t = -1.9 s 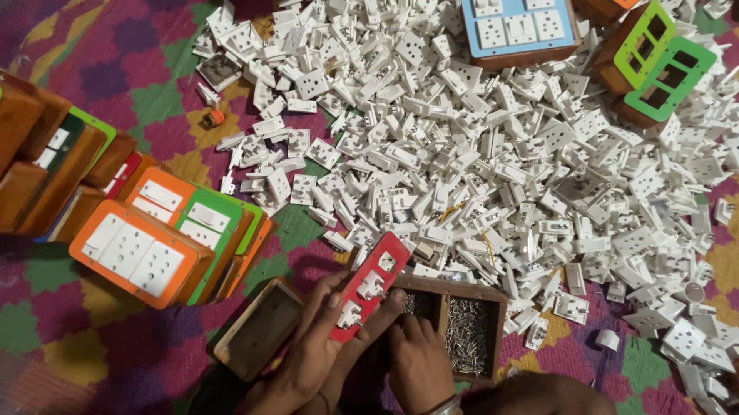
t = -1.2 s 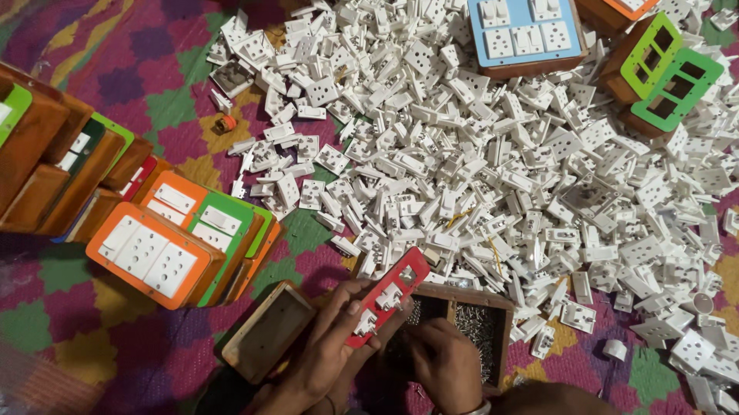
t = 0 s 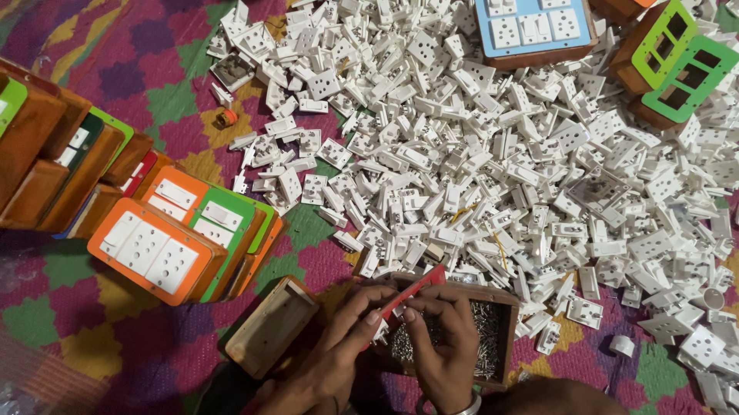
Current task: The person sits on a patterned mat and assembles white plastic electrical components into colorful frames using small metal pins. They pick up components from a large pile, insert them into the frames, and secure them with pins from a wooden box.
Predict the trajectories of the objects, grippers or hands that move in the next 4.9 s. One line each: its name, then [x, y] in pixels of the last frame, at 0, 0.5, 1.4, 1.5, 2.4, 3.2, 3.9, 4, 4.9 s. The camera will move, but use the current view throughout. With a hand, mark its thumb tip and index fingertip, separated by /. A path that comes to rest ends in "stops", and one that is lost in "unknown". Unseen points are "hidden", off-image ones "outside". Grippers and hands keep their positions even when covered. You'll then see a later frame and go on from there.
red faceplate: [403, 300] [411, 303] [413, 314] [409, 316] [385, 310] [389, 312] [381, 309] [380, 308] [388, 313]
left hand: [374, 313]/[392, 300] [380, 320]/[394, 302] [393, 348]/[405, 316] [396, 357]/[406, 312] [384, 335]/[374, 268] [385, 335]/[382, 272] [387, 334]/[367, 271] [387, 334]/[368, 272] [381, 339]/[379, 275]
right hand: [408, 313]/[411, 303] [416, 304]/[423, 301] [461, 303]/[458, 299] [459, 306]/[458, 295] [523, 249]/[532, 244] [421, 327]/[427, 330] [475, 341]/[475, 328] [478, 341]/[479, 324] [421, 338]/[420, 327]

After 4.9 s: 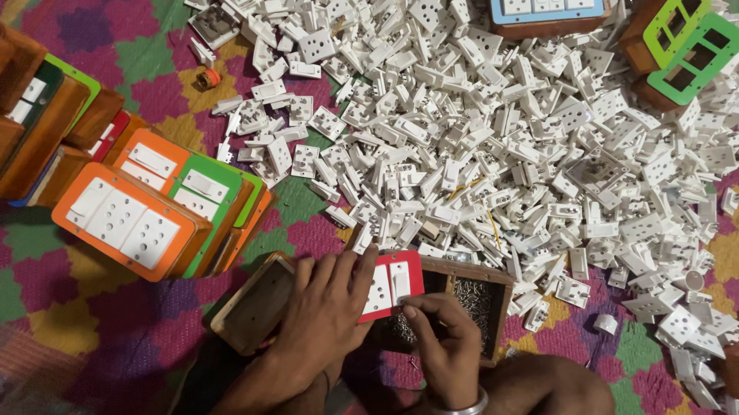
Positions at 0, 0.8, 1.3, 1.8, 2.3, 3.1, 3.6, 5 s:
red faceplate: [376, 287] [371, 283] [380, 293] [394, 305] [399, 310] [371, 296] [352, 294] [353, 304]
white rocker switch: [400, 281] [389, 276] [402, 289] [417, 305] [423, 310] [384, 272] [371, 266] [377, 275]
left hand: [369, 313]/[369, 249] [374, 311]/[354, 247] [371, 322]/[370, 252] [372, 314]/[389, 263] [380, 322]/[394, 263] [369, 325]/[377, 279] [336, 291]/[352, 257] [332, 288]/[369, 290]
right hand: [408, 312]/[408, 302] [458, 316]/[457, 306] [456, 312]/[459, 298] [432, 300]/[431, 291] [432, 294]/[453, 281] [415, 308]/[417, 298] [397, 323]/[393, 322] [394, 303]/[398, 301]

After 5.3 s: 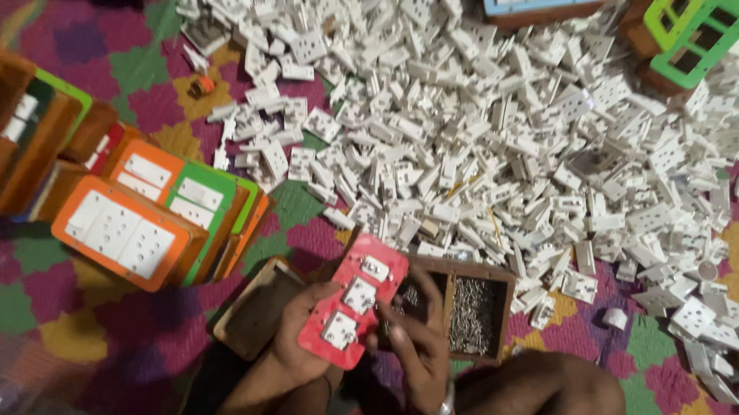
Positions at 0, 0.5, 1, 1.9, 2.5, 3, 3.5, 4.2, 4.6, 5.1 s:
red faceplate: [353, 300] [356, 300] [357, 299] [389, 307] [389, 308] [390, 309] [390, 308] [390, 313] [334, 285] [273, 294]
white rocker switch: [374, 269] [376, 269] [377, 269] [390, 314] [389, 315] [403, 300] [403, 297] [405, 297] [345, 265] [276, 278]
left hand: [332, 283]/[372, 280] [334, 284]/[371, 281] [339, 289]/[369, 276] [381, 326]/[398, 288] [382, 331]/[396, 292] [384, 329]/[398, 292] [385, 331]/[398, 293] [387, 339]/[398, 293] [354, 307]/[336, 261] [290, 322]/[287, 274]
right hand: [394, 326]/[391, 291] [402, 329]/[392, 301] [401, 324]/[393, 314] [417, 305]/[414, 296] [414, 293]/[423, 291] [416, 297]/[435, 289] [421, 297]/[437, 291] [422, 301]/[444, 288] [454, 298]/[468, 271] [446, 285]/[447, 275]

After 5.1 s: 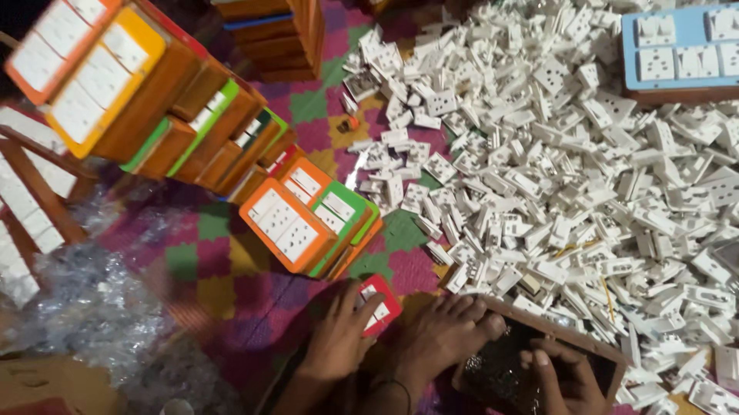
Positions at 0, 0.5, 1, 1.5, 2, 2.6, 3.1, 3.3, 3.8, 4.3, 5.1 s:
red faceplate: [367, 310] [379, 296] [388, 304] [365, 305] [368, 299] [366, 317] [419, 323] [441, 323] [440, 334] [434, 335] [332, 194]
wooden box with pale interior: [356, 323] [370, 320] [383, 327] [364, 316] [363, 310] [366, 325] [420, 331] [442, 329] [442, 334] [434, 335] [334, 199]
white rocker switch: [373, 296] [395, 296] [402, 297] [376, 301] [378, 293] [382, 311] [455, 332] [476, 339] [476, 353] [469, 351] [355, 208]
left hand: [376, 342]/[383, 296] [376, 316]/[396, 262] [378, 333]/[397, 267] [372, 340]/[375, 270] [375, 339]/[364, 270] [369, 349]/[349, 294] [405, 353]/[380, 271] [392, 305]/[396, 268] [390, 294]/[408, 275] [387, 295]/[397, 277] [309, 251]/[284, 240]
right hand: [540, 354]/[543, 344] [523, 347]/[528, 340] [513, 350]/[524, 346] [497, 349]/[512, 344] [491, 346]/[507, 342] [488, 353]/[504, 340] [454, 368]/[464, 291] [478, 373]/[493, 297] [466, 377]/[492, 306] [478, 360]/[492, 302] [341, 243]/[374, 181]

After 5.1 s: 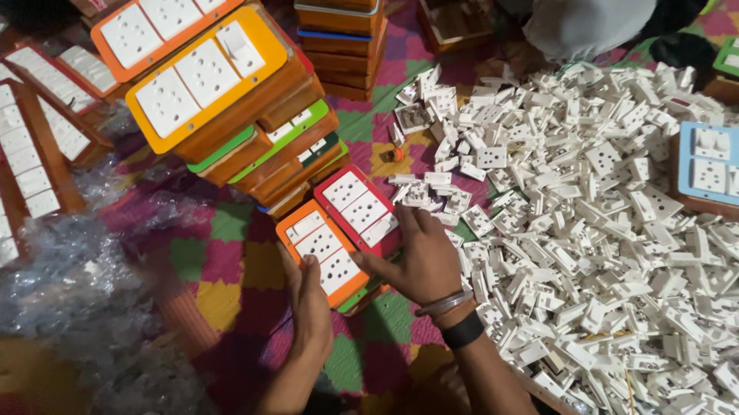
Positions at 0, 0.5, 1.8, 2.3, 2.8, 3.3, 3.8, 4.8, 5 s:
green three-slot faceplate: hidden outside outside outside [585, 385] [438, 343] [402, 330] [481, 394] [490, 392]
brown wooden box: hidden outside outside outside [604, 384] [452, 337] [411, 333] [415, 326] [415, 326]
left hand: [315, 261]/[287, 242] [443, 357]/[448, 340] unknown
right hand: [355, 261]/[399, 206] outside outside outside [642, 414]/[634, 402] [417, 384]/[456, 358] [428, 409]/[443, 389] [582, 355]/[569, 353] [646, 257]/[651, 252]

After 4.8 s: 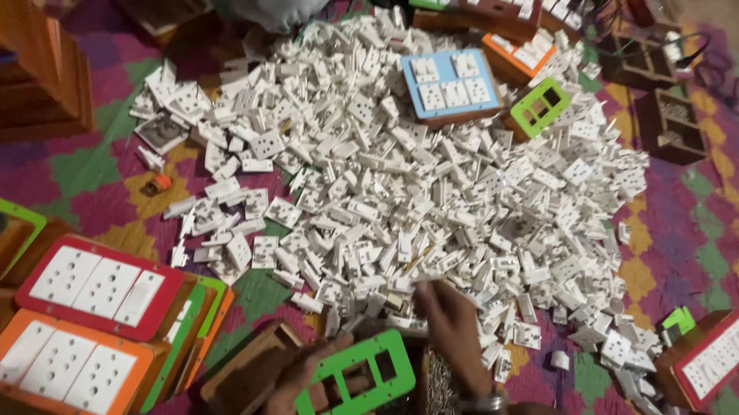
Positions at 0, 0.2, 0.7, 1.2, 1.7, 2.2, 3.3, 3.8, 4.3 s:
green three-slot faceplate: [356, 373] [361, 367] [356, 373] [365, 369] [370, 352] [370, 356] [361, 351] [358, 352] [366, 356]
white five-hole socket: hidden hidden [457, 209] [343, 383] [345, 365] [347, 369] [339, 366] [337, 367] [346, 368]
left hand: [307, 349]/[347, 329] [289, 337]/[330, 314] [318, 360]/[350, 338] [319, 345]/[359, 332] [338, 345]/[368, 325] [339, 344]/[371, 323] [334, 352]/[357, 325] [335, 349]/[355, 323] [335, 347]/[365, 324]
right hand: [418, 283]/[412, 285] [424, 182]/[426, 176] [460, 216]/[465, 201] [350, 389]/[350, 364] [451, 389]/[451, 370] [430, 390]/[429, 377] [352, 386]/[385, 379] [432, 378]/[435, 371] [393, 386]/[391, 376]

